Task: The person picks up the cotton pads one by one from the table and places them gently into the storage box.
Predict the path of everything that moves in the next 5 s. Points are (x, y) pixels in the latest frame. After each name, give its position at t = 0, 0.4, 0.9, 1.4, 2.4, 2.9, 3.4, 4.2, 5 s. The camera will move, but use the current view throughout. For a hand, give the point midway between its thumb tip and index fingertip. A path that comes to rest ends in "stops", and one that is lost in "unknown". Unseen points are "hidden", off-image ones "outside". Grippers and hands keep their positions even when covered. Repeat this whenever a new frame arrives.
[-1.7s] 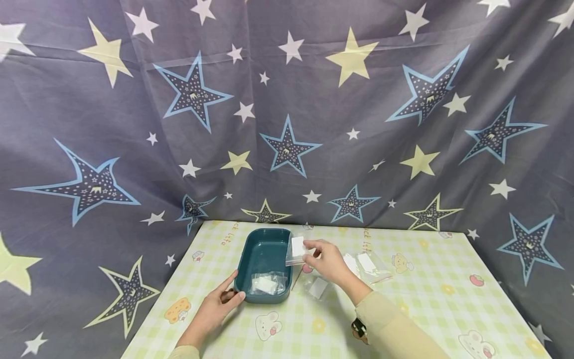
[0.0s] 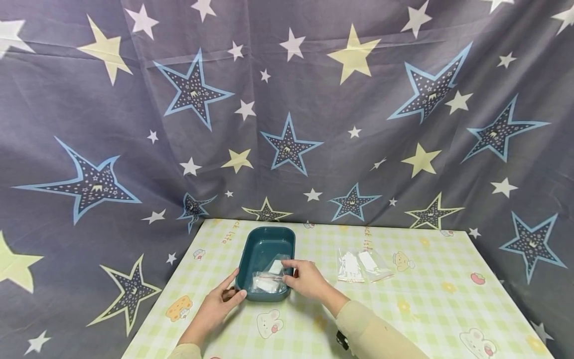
cotton pad in clear bag: (317, 288) (317, 288) (317, 288) (317, 288) (318, 286) (318, 272) (318, 262) (299, 255) (268, 259)
right hand: (276, 268) (289, 258) (309, 259) (320, 275) (319, 280) (321, 269) (321, 260) (300, 253) (271, 257)

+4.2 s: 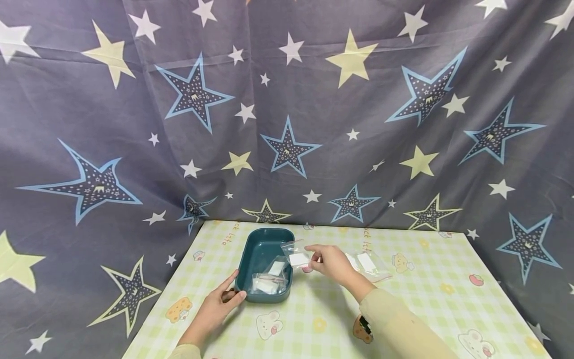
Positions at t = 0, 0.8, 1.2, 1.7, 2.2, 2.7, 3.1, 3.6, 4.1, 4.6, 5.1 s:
cotton pad in clear bag: (298, 256) (268, 260) (264, 263) stops
right hand: (299, 255) (270, 258) (265, 261) (263, 262) (262, 263) (264, 261) (292, 254) (355, 260) (377, 253) (371, 255) (368, 257)

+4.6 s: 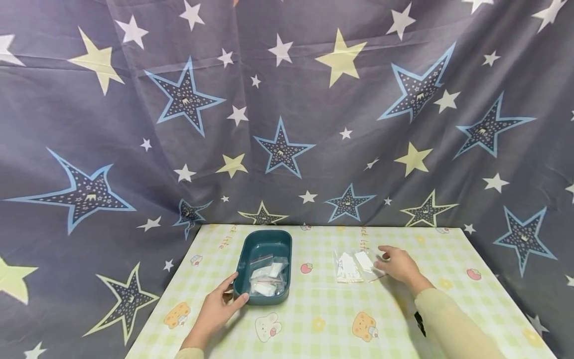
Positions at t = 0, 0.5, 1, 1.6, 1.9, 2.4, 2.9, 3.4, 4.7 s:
cotton pad in long clear bag: (367, 263) (366, 263) (365, 262) (366, 261) (369, 259) (371, 255) (355, 251) (341, 250) (286, 262)
right hand: (369, 253) (366, 255) (365, 256) (364, 257) (368, 255) (371, 249) (355, 242) (339, 241) (284, 250)

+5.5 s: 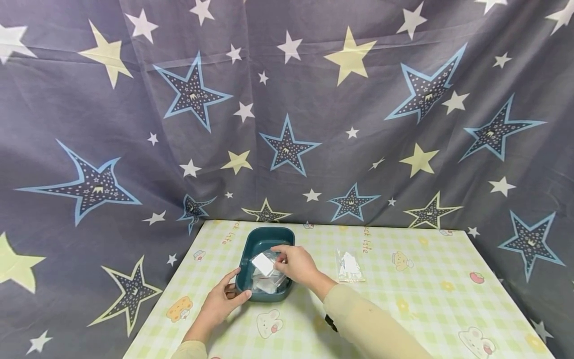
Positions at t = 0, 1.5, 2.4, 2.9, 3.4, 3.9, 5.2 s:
cotton pad in long clear bag: (267, 267) (258, 283) stops
right hand: (266, 256) (273, 251) (325, 251) (355, 255) (351, 255) (344, 257) (345, 259)

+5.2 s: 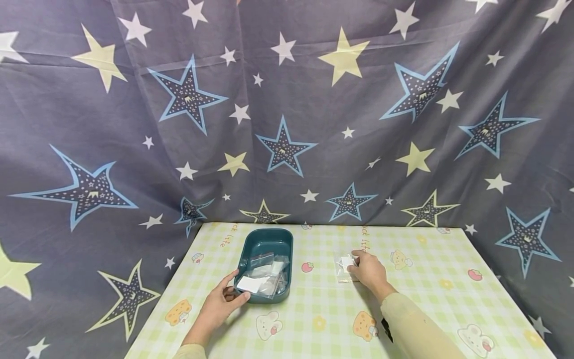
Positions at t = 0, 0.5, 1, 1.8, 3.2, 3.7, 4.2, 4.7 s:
cotton pad in clear bag: (346, 265) (345, 265) (345, 266) (343, 255) (296, 244) (275, 248) (270, 260) (269, 264)
right hand: (343, 259) (344, 258) (343, 258) (341, 247) (294, 235) (273, 238) (268, 238) (282, 240)

